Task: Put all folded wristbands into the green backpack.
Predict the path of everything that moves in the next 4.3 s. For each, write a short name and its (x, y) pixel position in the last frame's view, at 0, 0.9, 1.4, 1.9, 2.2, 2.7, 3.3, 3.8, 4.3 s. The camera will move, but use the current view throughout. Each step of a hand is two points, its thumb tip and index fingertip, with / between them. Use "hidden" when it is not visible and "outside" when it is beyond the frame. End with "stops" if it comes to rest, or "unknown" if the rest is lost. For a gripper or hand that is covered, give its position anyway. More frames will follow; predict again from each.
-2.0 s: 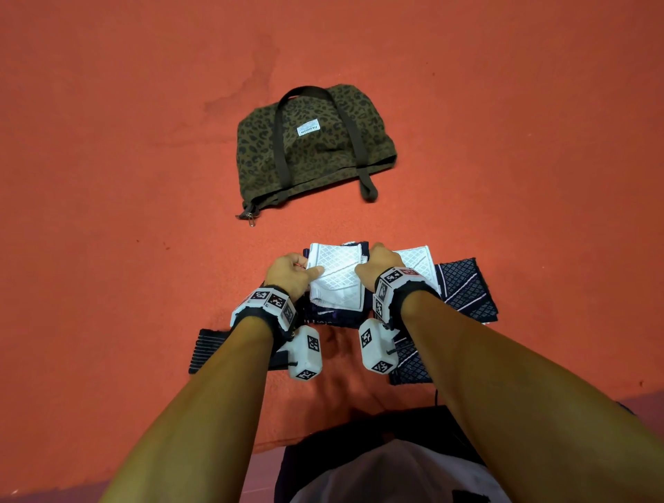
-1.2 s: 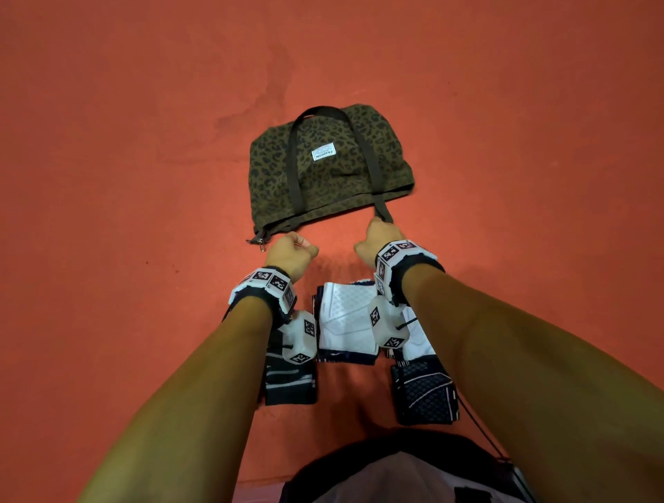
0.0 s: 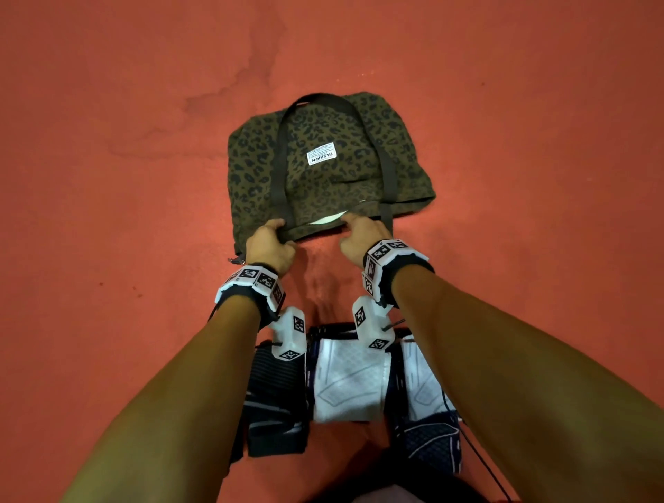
green leopard-print bag: (328, 169) (365, 242) (363, 245) (385, 254) (385, 250) (373, 263) (382, 247) (382, 234) (375, 239)
left hand: (289, 242)/(281, 221) (298, 274)/(311, 254) (306, 278)/(336, 258) (341, 265)/(349, 276) (308, 282)/(310, 288) (283, 288)/(278, 272) (313, 274)/(324, 274) (348, 263)/(352, 236) (319, 265)/(310, 215)
right hand: (348, 240)/(340, 216) (427, 272)/(419, 247) (371, 279)/(385, 225) (411, 214)/(436, 143) (450, 237)/(430, 189) (426, 274)/(454, 229) (377, 287)/(371, 283) (367, 272)/(366, 246) (415, 267)/(422, 249)

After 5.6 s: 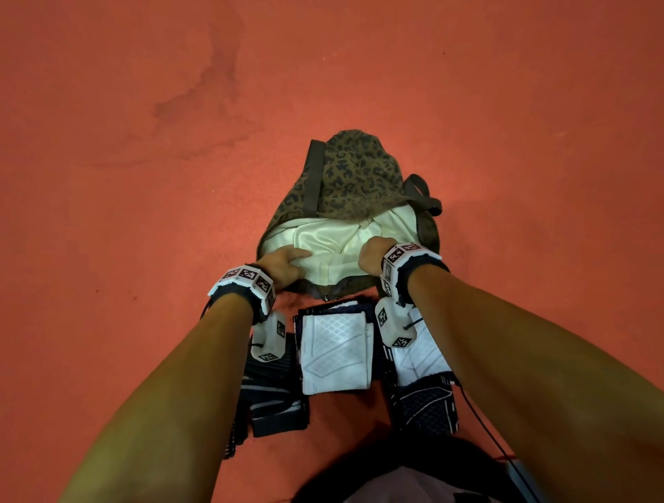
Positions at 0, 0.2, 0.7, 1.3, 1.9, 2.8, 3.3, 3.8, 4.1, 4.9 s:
green leopard-print bag: (349, 215) (348, 214) (348, 192) stops
white and navy folded wristband stack: (336, 352) (336, 352) (336, 352) (334, 351) (325, 319) (337, 256) (334, 236) (338, 248) (340, 254) (338, 270)
left hand: (302, 273)/(312, 254) (298, 277)/(306, 262) (310, 304)/(306, 307) (325, 340)/(305, 322) (318, 302)/(291, 286) (326, 252)/(318, 239) (322, 240)/(317, 224) (325, 250)/(321, 247) (322, 279)/(316, 272) (319, 352)/(297, 327)
right hand: (366, 262)/(367, 271) (361, 262)/(356, 266) (348, 307)/(366, 310) (353, 347)/(373, 306) (339, 307)/(363, 272) (352, 250)/(366, 237) (345, 233)/(361, 209) (348, 252)/(357, 244) (371, 271)/(376, 262) (346, 343)/(350, 337)

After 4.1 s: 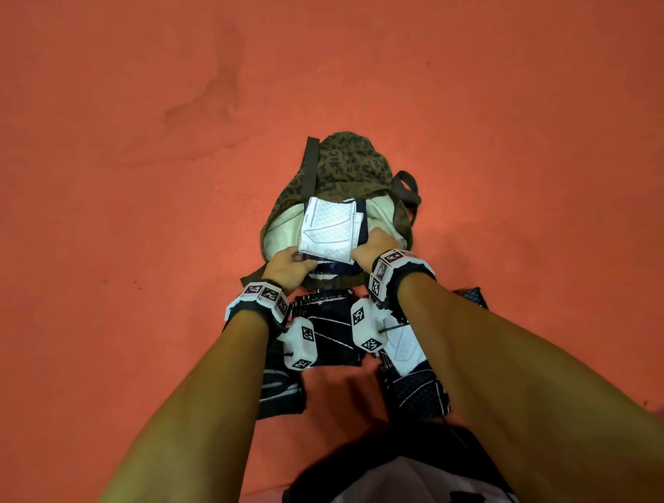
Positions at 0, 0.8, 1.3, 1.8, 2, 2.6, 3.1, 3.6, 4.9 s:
black and pink geometric wristband stack: (331, 330) (324, 327) (323, 326) (315, 307) (318, 283) (334, 228) (335, 230) (336, 224) (341, 217)
left hand: (317, 264)/(311, 259) (314, 334)/(294, 313) (318, 331)/(300, 311) (304, 303)/(296, 284) (303, 283)/(297, 265) (318, 219)/(318, 209) (322, 217)/(319, 207) (308, 255)/(299, 252) (323, 328)/(325, 325)
right hand: (362, 255)/(367, 248) (340, 323)/(344, 319) (337, 320)/(344, 316) (326, 299)/(339, 293) (324, 275)/(340, 274) (346, 211)/(362, 206) (356, 224)/(360, 214) (354, 257)/(372, 247) (338, 323)/(352, 303)

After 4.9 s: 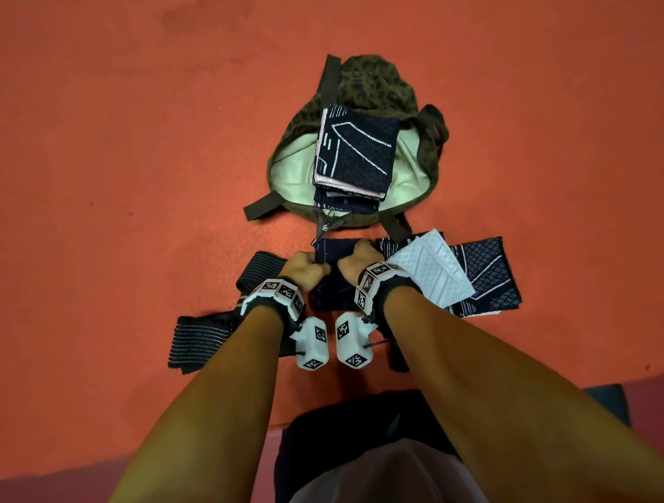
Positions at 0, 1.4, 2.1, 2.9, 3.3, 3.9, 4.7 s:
green leopard-print bag: (361, 106) (361, 106) (361, 106) (364, 118) (361, 122) stops
dark navy folded wristband: (335, 274) (301, 148) (304, 157) (306, 153) (303, 159) (307, 146) (309, 151)
left hand: (329, 271)/(331, 267) (295, 138)/(288, 131) (317, 164)/(307, 147) (288, 163)/(296, 176) (294, 165)/(292, 167) (287, 170)/(293, 154) (291, 190)/(289, 175)
right hand: (347, 265)/(362, 247) (316, 203)/(319, 211) (343, 161)/(336, 167) (312, 141)/(296, 139) (305, 155)/(291, 143) (308, 163)/(292, 155) (305, 166)/(305, 151)

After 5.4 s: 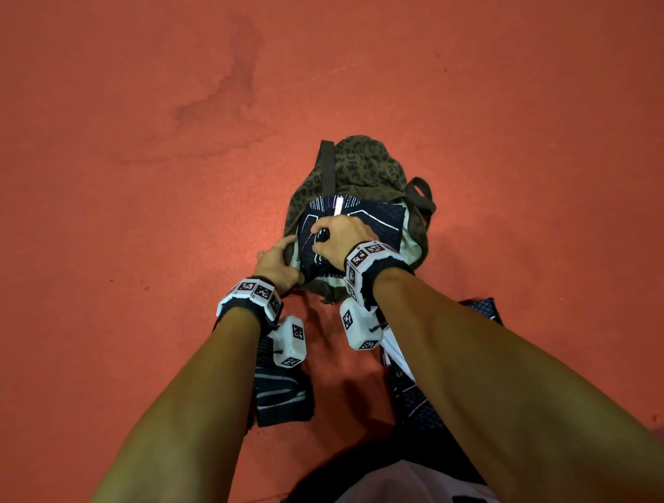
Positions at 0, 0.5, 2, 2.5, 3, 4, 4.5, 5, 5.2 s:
green leopard-print bag: (358, 192) (357, 193) (359, 194) (366, 186) (371, 192) (352, 255) (353, 248) stops
black and pink geometric wristband stack: (373, 222) (373, 222) (373, 222) (383, 229) (384, 239) (360, 241) (353, 230) stops
dark navy folded wristband: (314, 230) (315, 227) (312, 231) (328, 226) (344, 228) (311, 258) (306, 266) stops
white patterned folded wristband: (395, 351) (395, 351) (395, 351) (395, 351) (395, 351) (395, 351) (395, 351) (416, 342) (414, 334)
left hand: (305, 285)/(299, 238) (299, 269)/(305, 224) (299, 241)/(294, 210) (310, 233)/(302, 194) (319, 220)/(307, 170) (310, 284)/(299, 243) (366, 326)/(358, 302) (390, 335)/(382, 325) (391, 322)/(379, 306)
right hand: (317, 244)/(311, 231) (321, 247)/(312, 231) (385, 235)/(400, 233) (399, 226)/(417, 219) (427, 200)/(441, 186) (413, 279)/(420, 254) (432, 328)/(438, 309) (441, 336)/(448, 311) (435, 326)/(446, 309)

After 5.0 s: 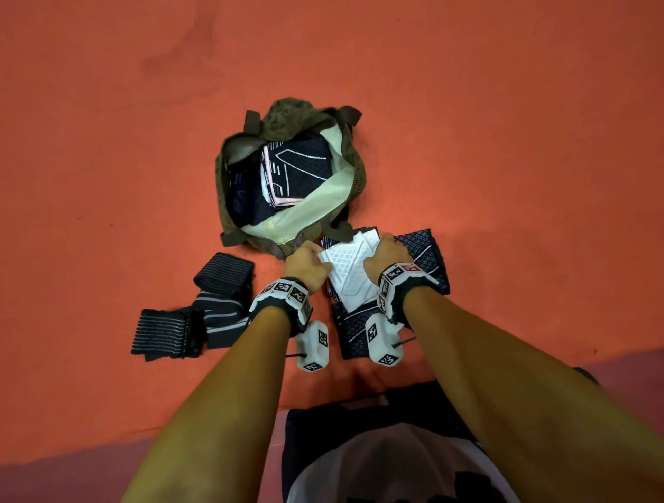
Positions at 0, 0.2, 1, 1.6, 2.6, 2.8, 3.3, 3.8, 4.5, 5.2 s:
green leopard-print bag: (290, 178) (290, 178) (290, 178) (290, 178) (290, 178) (290, 178) (290, 178) (284, 157) (283, 163) (276, 165)
white patterned folded wristband: (352, 270) (350, 261) (344, 265) (321, 240) (206, 171) (201, 167) (221, 167) (215, 168) (225, 177) (214, 166)
left hand: (328, 263)/(322, 255) (328, 250)/(319, 237) (332, 266)/(331, 260) (316, 234)/(315, 223) (208, 178)/(211, 168) (198, 168)/(198, 159) (215, 167)/(217, 160) (212, 165)/(203, 156) (220, 159)/(223, 178) (202, 183)/(207, 168)
right hand: (374, 262)/(385, 243) (368, 253)/(383, 241) (366, 261)/(381, 238) (344, 229)/(369, 208) (244, 155)/(257, 132) (240, 158)/(251, 137) (275, 175)/(283, 174) (288, 186)/(296, 191) (247, 195)/(236, 178) (229, 190)/(216, 166)

